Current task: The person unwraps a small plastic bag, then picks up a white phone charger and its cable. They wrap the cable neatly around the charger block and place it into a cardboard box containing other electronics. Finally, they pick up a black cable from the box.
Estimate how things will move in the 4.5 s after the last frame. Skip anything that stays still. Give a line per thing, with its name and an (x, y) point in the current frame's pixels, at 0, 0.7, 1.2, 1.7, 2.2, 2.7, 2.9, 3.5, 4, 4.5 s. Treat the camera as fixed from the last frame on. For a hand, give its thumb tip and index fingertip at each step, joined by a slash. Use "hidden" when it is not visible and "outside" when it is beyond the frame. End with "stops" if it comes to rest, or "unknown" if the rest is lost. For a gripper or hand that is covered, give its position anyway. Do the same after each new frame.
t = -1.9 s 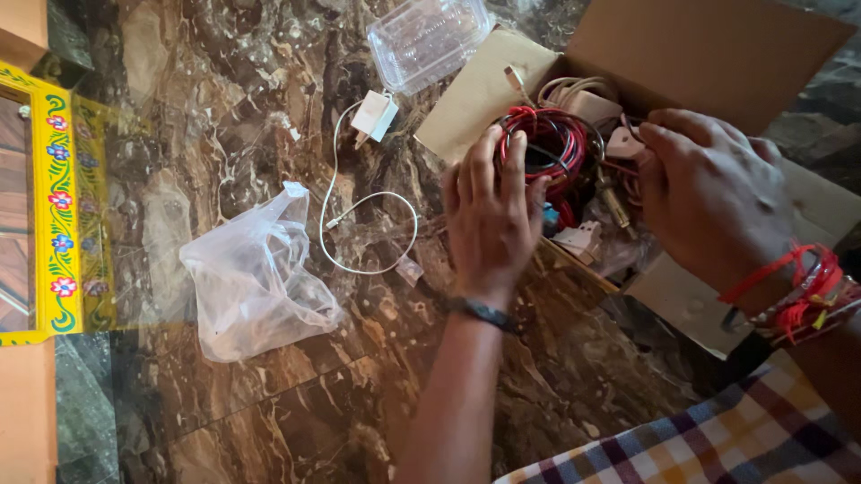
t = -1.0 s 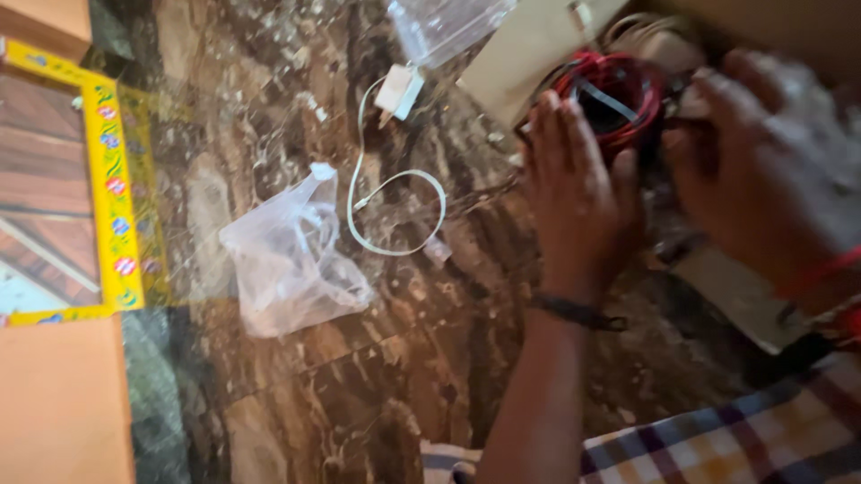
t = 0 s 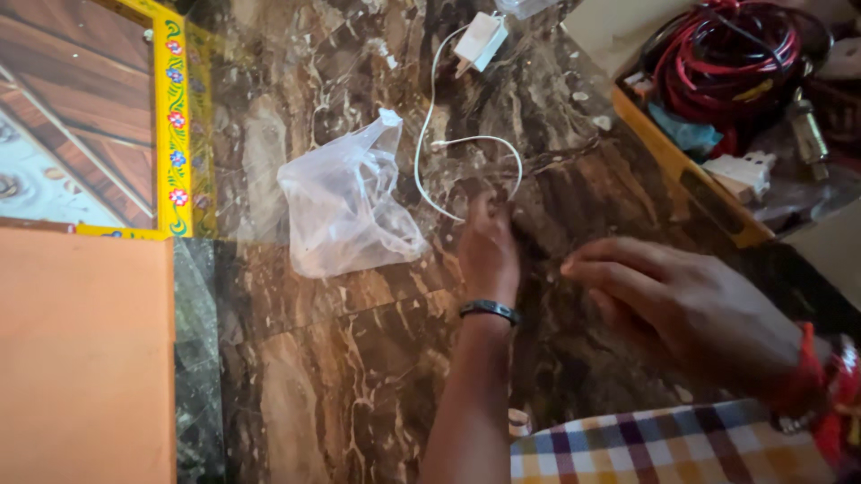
small clear plastic pouch: hidden (567, 319) (573, 280) (564, 260) (586, 255) (568, 257) (575, 258) (576, 255) (581, 260) (583, 261)
left hand: (503, 205)/(491, 192) (573, 329)/(565, 308) (565, 284)/(579, 281) (563, 279)/(578, 282) (561, 274)/(562, 258) (559, 274)/(572, 270) (556, 269)/(581, 268) (576, 280)/(590, 265) (580, 284)/(595, 266) (583, 284)/(596, 271)
right hand: (599, 307)/(575, 270) (585, 301)/(571, 291) (601, 269)/(606, 283) (593, 322)/(584, 289) (626, 269)/(620, 258) (610, 289)/(611, 284) (625, 276)/(619, 278) (626, 273)/(618, 284) (617, 270)/(612, 283) (622, 276)/(621, 290)

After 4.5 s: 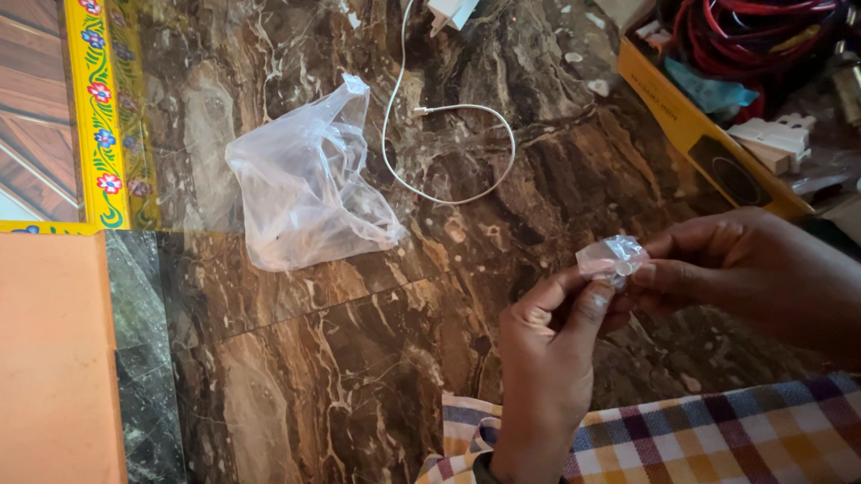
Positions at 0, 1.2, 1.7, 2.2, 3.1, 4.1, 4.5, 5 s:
left hand: (603, 283)/(616, 266) (600, 283)/(571, 272) (615, 287)/(610, 273) (622, 296)/(614, 281) (631, 293)/(616, 281) (603, 277)/(609, 264) (612, 286)/(614, 272) (608, 287)/(613, 275)

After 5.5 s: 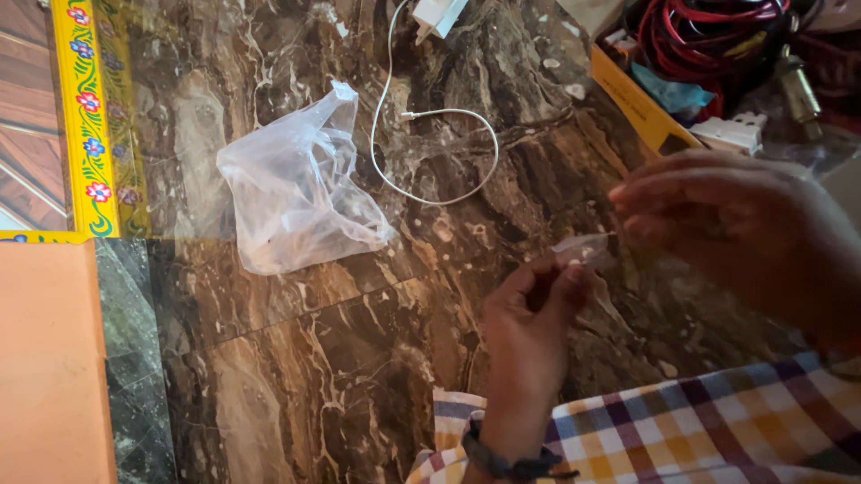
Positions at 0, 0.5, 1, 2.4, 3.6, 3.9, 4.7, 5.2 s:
small clear plastic pouch: (584, 251) (591, 267) (610, 214) hidden hidden hidden hidden hidden
white charger block: (439, 13) (439, 13) (439, 13) (439, 13) (439, 13) outside (548, 181) hidden
white charging cable: (390, 184) (390, 184) (390, 184) (390, 184) (390, 184) (390, 184) (387, 252) (531, 480)
left hand: (574, 268)/(579, 259) (580, 271)/(586, 256) (549, 267)/(551, 238) (591, 309)/(586, 282) (460, 69)/(409, 16) (474, 33)/outside (530, 174)/(471, 162) (667, 324)/(570, 278)
right hand: (632, 222)/(615, 196) (611, 285)/(593, 235) (652, 238)/(638, 220) (785, 118)/(752, 109) (677, 154)/(656, 139) (656, 152)/(638, 140) (705, 217)/(689, 212) (675, 239)/(655, 192)

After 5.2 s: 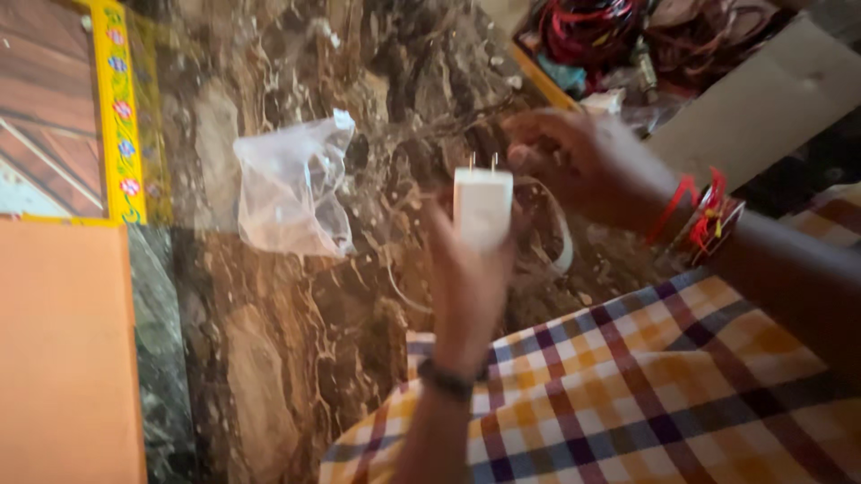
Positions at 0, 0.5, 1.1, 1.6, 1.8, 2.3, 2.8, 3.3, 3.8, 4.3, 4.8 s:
white charger block: (482, 207) (472, 197) (465, 192) (373, 195) (335, 249) (448, 196) (447, 220) (475, 226) (502, 232) (510, 233) (455, 215)
white charging cable: (397, 285) (400, 139) (391, 134) (425, 139) (407, 145) (384, 172) stops
left hand: (519, 217)/(457, 191) (481, 200)/(472, 191) (466, 189)/(469, 183) (377, 206)/(383, 202) (319, 242)/(330, 235) (416, 202)/(476, 190) (407, 195)/(458, 202) (508, 213)/(535, 239) (487, 207)/(525, 220) (496, 206)/(529, 228) (421, 200)/(456, 191)
right hand: (520, 157)/(517, 130) (493, 241)/(496, 212) (526, 222)/(530, 222) (527, 222)/(545, 235) (520, 202)/(526, 209) (495, 264)/(452, 210) (561, 309)/(553, 295) (501, 250)/(492, 219) (514, 242)/(511, 233) (511, 240)/(513, 246) (538, 256)/(553, 242)

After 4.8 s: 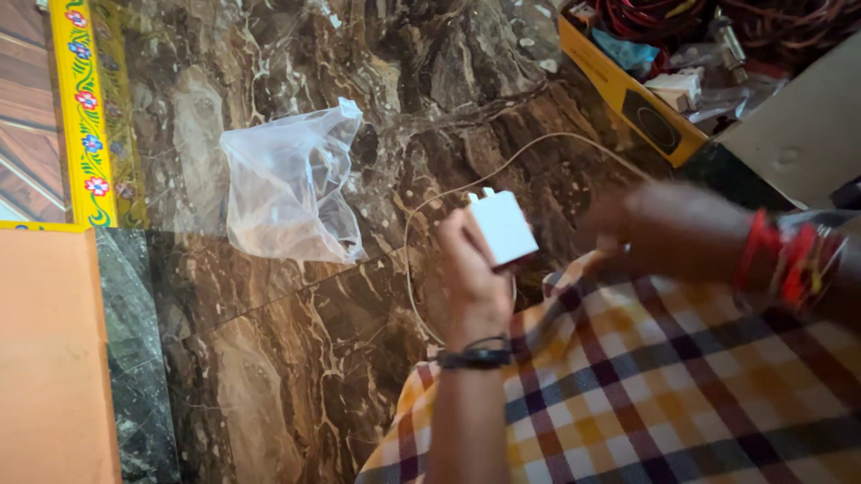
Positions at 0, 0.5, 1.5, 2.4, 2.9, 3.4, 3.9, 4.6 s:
white charger block: (502, 229) (511, 225) (523, 230) (535, 239) (539, 244) (542, 241) (542, 217) (505, 233)
white charging cable: (464, 187) (464, 187) (464, 187) (464, 187) (464, 187) (464, 187) (464, 187) (435, 161)
left hand: (458, 212)/(498, 202) (468, 205)/(504, 203) (473, 215)/(508, 201) (490, 215)/(522, 209) (500, 222)/(526, 216) (508, 221)/(526, 209) (554, 238)/(532, 186) (476, 219)/(494, 221)
right hand: (594, 274)/(609, 258) (562, 276)/(528, 240) (580, 222)/(545, 168) (582, 243)/(550, 246) (599, 248)/(548, 223) (594, 227)/(569, 176) (587, 254)/(556, 229) (572, 229)/(567, 204)

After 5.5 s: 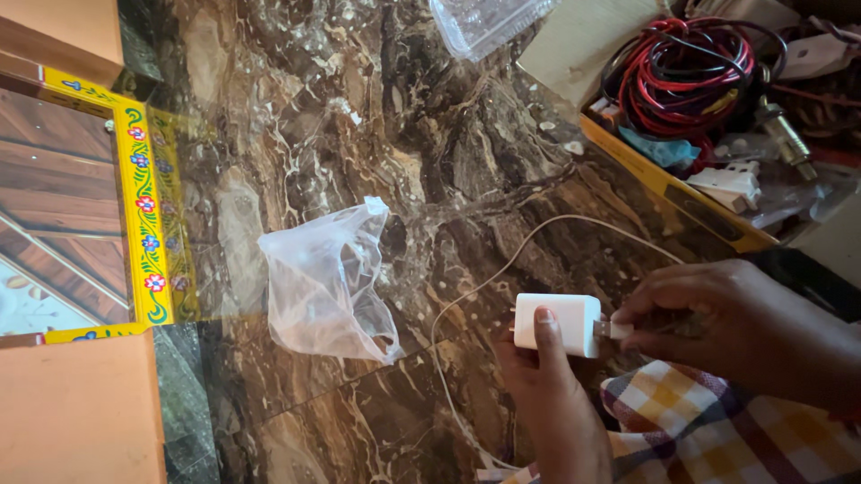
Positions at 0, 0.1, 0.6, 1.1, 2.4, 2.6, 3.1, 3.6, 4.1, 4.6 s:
white charging cable: (482, 285) (483, 284) (485, 285) (486, 284) (479, 285) (482, 285) (456, 316) (460, 316) stops
left hand: (534, 318)/(542, 318) (536, 314)/(541, 313) (551, 311)/(540, 314) (560, 308)/(532, 322) (562, 317)/(536, 318) (542, 313)/(516, 318) (527, 314)/(533, 315) (535, 311)/(534, 313) (549, 312)/(540, 314) (565, 314)/(542, 316)
right hand: (623, 346)/(623, 321) (621, 345)/(622, 322) (622, 351)/(626, 327) (629, 350)/(626, 329) (634, 351)/(628, 331) (631, 346)/(620, 318) (616, 332)/(615, 327) (617, 325)/(615, 327) (624, 328)/(620, 329) (628, 326)/(625, 321)

